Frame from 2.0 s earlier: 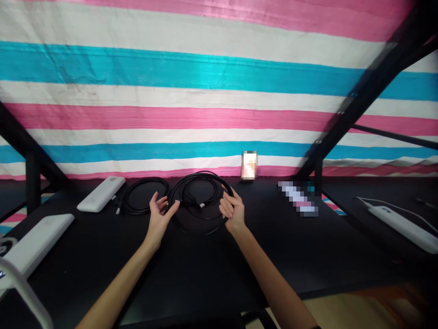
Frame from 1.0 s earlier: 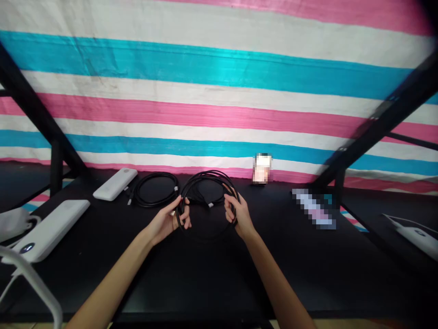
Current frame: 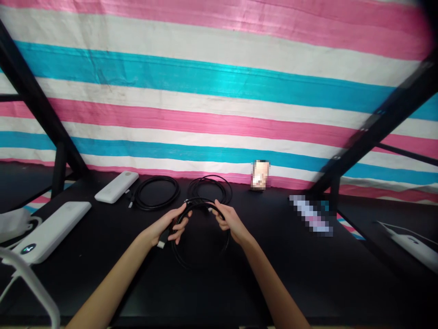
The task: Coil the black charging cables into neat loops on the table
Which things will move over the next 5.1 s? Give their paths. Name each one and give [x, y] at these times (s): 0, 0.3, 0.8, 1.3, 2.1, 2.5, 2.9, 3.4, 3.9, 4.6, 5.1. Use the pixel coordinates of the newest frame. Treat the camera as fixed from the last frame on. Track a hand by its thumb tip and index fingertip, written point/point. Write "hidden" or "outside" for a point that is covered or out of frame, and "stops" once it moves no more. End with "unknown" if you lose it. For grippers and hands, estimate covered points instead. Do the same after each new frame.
black coiled cable: [201, 233] [206, 232] [207, 233] [204, 227] [204, 246] [191, 211] [193, 209] [199, 199] [206, 211] [194, 214] [188, 205]
left hand: [188, 204]/[193, 218] [186, 202]/[195, 222] [191, 210]/[197, 218] [167, 190]/[170, 199] [199, 220]/[202, 223] [170, 198]/[172, 202] [183, 202]/[185, 211] [189, 207]/[185, 205] [189, 220]/[190, 215] [178, 206]/[181, 204] [174, 199]/[175, 199]
right hand: [215, 200]/[210, 210] [219, 198]/[218, 209] [220, 199]/[213, 196] [217, 203]/[214, 200] [205, 213]/[201, 209] [200, 212]/[200, 226] [203, 210]/[199, 225] [211, 204]/[211, 206] [221, 200]/[218, 206] [204, 213]/[205, 208] [200, 214]/[199, 215]

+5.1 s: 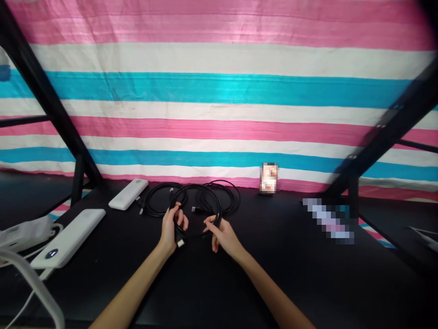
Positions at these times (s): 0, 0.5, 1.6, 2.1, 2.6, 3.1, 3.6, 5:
black coiled cable: [196, 211] [208, 206] [208, 223] [211, 251] [201, 210] [222, 195] [212, 197] [212, 197]
left hand: [181, 205]/[182, 205] [194, 208]/[194, 212] [190, 206]/[183, 228] [202, 218]/[192, 240] [182, 200]/[182, 214] [206, 188]/[208, 193] [186, 202]/[178, 195] [177, 205]/[177, 205]
right hand: [207, 220]/[206, 221] [225, 208]/[223, 205] [222, 208]/[220, 203] [213, 219]/[211, 222] [213, 211]/[210, 213] [231, 201]/[231, 200] [237, 204]/[241, 200] [237, 206]/[237, 199]

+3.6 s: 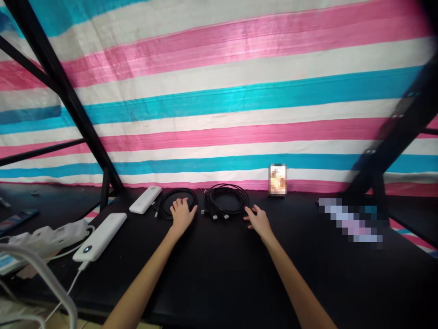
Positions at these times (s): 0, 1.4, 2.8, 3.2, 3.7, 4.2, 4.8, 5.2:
black coiled cable: [177, 202] [172, 205] [209, 224] [214, 230] [212, 222] [209, 220] [211, 227] [209, 218]
left hand: [196, 206]/[189, 200] [188, 209]/[188, 209] [195, 206]/[194, 200] [197, 209]/[200, 211] [172, 197]/[178, 201] [177, 198]/[183, 206] [200, 210]/[198, 213] [191, 204]/[191, 213]
right hand: [245, 207]/[250, 203] [244, 208]/[245, 202] [223, 218]/[220, 213] [232, 205]/[223, 210] [235, 205]/[229, 205] [234, 207]/[228, 202] [226, 213]/[221, 212] [224, 214]/[219, 219]

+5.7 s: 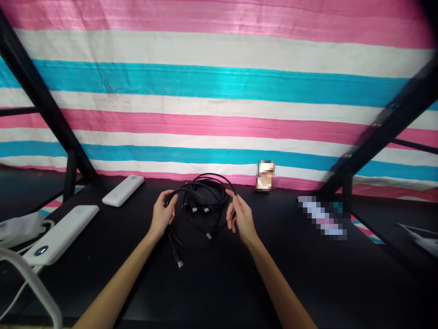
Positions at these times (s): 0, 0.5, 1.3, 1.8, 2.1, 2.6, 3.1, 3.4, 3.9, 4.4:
black coiled cable: [205, 206] [205, 203] [204, 204] [200, 229] [200, 231] [207, 242] [194, 209] [198, 206] [195, 231] [199, 233]
left hand: [179, 196]/[176, 194] [163, 190]/[170, 192] [171, 196]/[175, 204] [191, 206]/[185, 190] [188, 203]/[189, 200] [199, 212]/[195, 216] [173, 197]/[168, 211] [183, 198]/[179, 209] [189, 206]/[185, 208] [188, 207]/[191, 201]
right hand: [232, 197]/[225, 191] [250, 192]/[242, 186] [232, 198]/[219, 191] [214, 215]/[204, 205] [214, 213]/[214, 199] [217, 211]/[218, 214] [209, 209]/[208, 221] [217, 204]/[217, 216] [209, 214]/[212, 229] [211, 213]/[210, 217]

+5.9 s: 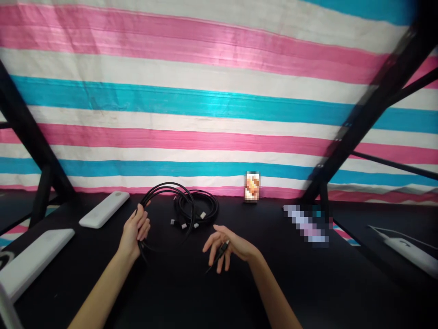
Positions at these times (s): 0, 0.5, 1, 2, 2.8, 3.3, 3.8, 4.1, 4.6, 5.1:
black coiled cable: [168, 218] [184, 231] [191, 239] [199, 201] [197, 204] stops
left hand: [145, 204]/[143, 219] [164, 210]/[166, 220] [177, 219]/[177, 224] [184, 220]/[182, 212] [171, 221]/[170, 219] [166, 220]/[166, 223] stops
right hand: [215, 224]/[205, 251] [209, 222]/[200, 217] [207, 225]/[209, 239] [213, 207]/[209, 208] [220, 208]/[216, 214] [219, 217]/[217, 210] stops

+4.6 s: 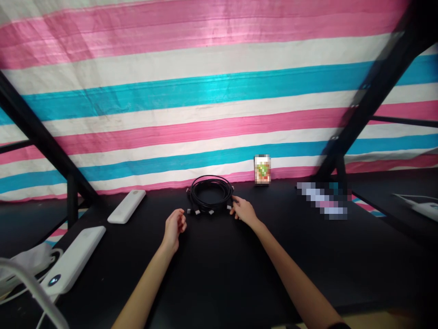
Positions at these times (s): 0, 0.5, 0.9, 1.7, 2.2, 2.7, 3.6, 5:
black coiled cable: [210, 196] [210, 196] [210, 196] [210, 196] [210, 196] [199, 196] [198, 198] [179, 202]
black coiled cable: [210, 194] [210, 194] [210, 194] [210, 194] [210, 194] [198, 195] [198, 196] [179, 200]
left hand: [184, 211]/[183, 214] [184, 211]/[184, 214] [184, 211]/[183, 214] [186, 213]/[188, 215] [190, 215]/[192, 217] [194, 216]/[196, 203] [194, 218]/[197, 208] [190, 216]/[185, 217]
right hand: [234, 203]/[230, 196] [232, 204]/[229, 197] [234, 195]/[229, 199] [227, 198]/[231, 197] [225, 199]/[227, 196] [220, 205]/[217, 204] [223, 208]/[217, 205] [221, 212]/[213, 209]

